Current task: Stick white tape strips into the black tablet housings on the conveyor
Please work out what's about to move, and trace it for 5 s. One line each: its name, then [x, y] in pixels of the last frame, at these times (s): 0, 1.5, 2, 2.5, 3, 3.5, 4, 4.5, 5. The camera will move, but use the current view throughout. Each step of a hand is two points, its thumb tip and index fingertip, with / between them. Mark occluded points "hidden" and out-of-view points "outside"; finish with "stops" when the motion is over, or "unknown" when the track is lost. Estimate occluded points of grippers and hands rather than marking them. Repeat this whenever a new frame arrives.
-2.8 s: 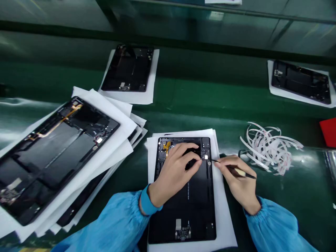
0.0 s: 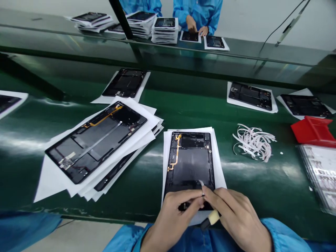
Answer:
black tweezers with yellow tape: [211, 220] [230, 154] [296, 155] [209, 156] [204, 153] [202, 156] stops
white tape backing strip: [202, 185] [213, 162] [269, 139] hidden hidden hidden hidden hidden hidden
right hand: [219, 203]/[202, 189] [231, 151]/[223, 149] [279, 147]/[279, 143] [196, 158]/[195, 144] [195, 154]/[194, 152] [199, 156]/[192, 153] [200, 156]/[191, 152] [202, 154]/[193, 152] [204, 155]/[194, 150]

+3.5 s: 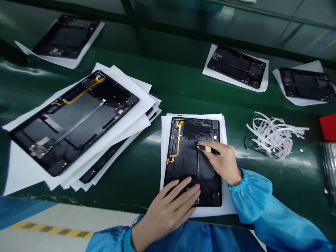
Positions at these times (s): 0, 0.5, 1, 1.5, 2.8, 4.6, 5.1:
black tablet housing: [193, 161] [193, 161] [193, 161] [193, 161] [193, 161] [108, 26] [113, 40]
black tablet housing: [236, 67] [236, 67] [236, 67] [236, 67] [236, 67] [236, 67] [198, 8]
left hand: [196, 206]/[200, 193] [197, 205]/[197, 192] [198, 206]/[198, 192] [199, 205]/[198, 193] [202, 183]/[200, 156] outside [165, 41]/[160, 38]
right hand: [204, 148]/[196, 144] [205, 148]/[196, 144] [208, 147]/[197, 145] [211, 148]/[199, 142] [208, 147]/[197, 139] unknown

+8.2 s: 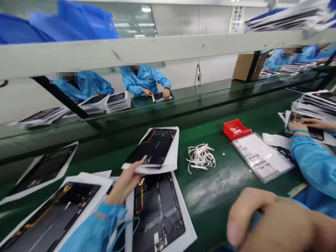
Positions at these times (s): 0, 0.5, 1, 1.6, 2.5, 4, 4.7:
black tweezers with yellow tape: hidden hidden [192, 176] [178, 185] [179, 181] [176, 173] outside
black tablet housing: [152, 147] [150, 175] [148, 218] stops

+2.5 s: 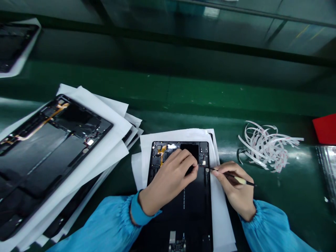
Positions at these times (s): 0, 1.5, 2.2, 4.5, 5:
black tweezers with yellow tape: [235, 178] [254, 181] outside [302, 180] [228, 216]
left hand: [194, 166]/[196, 171] [187, 169]/[190, 166] outside unknown
right hand: [215, 172]/[218, 175] [236, 170]/[222, 174] outside [281, 171]/[269, 167] [218, 204]/[213, 189]

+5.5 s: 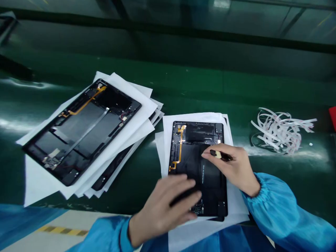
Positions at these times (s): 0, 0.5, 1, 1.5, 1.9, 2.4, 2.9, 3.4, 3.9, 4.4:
black tweezers with yellow tape: [217, 154] [212, 150] [208, 149] [208, 149] [207, 149] [206, 149] [220, 147] [211, 218] [207, 240] [235, 176]
left hand: [193, 208]/[198, 187] [200, 218]/[204, 205] [199, 218]/[202, 205] [200, 217]/[203, 204] [200, 217]/[204, 204] [199, 240]/[202, 193] [205, 174]/[204, 148] [190, 151]/[192, 141] [164, 178]/[166, 179] [170, 168]/[170, 170]
right hand: [203, 154]/[202, 154] [208, 149]/[202, 148] [211, 149]/[202, 147] [211, 148]/[202, 147] [210, 148]/[201, 147] [209, 147]/[202, 144] [216, 140]/[212, 138] [205, 198]/[199, 181] [209, 220]/[199, 200] [234, 169]/[231, 162]

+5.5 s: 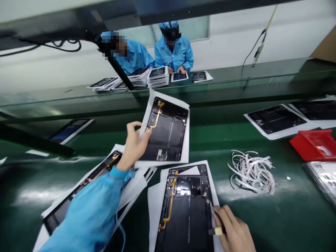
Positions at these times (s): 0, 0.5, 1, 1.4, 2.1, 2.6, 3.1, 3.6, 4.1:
black tweezers with yellow tape: [217, 230] [224, 224] [233, 204] [227, 202] [227, 199] [225, 201] [230, 201] [241, 199] [190, 192]
left hand: [151, 131]/[144, 125] [182, 152]/[183, 148] [199, 192]/[202, 188] [198, 196]/[200, 199] [197, 195]/[198, 199] [197, 195]/[198, 199] [197, 195]/[199, 197] [199, 194]/[199, 196] [170, 245]/[174, 247]
right hand: [220, 217]/[212, 211] [221, 222]/[218, 218] [218, 201]/[217, 201] [215, 200]/[213, 200] [213, 197]/[212, 197] [212, 199]/[210, 199] [218, 199]/[216, 200] [233, 195]/[223, 202] [192, 196]/[191, 197]

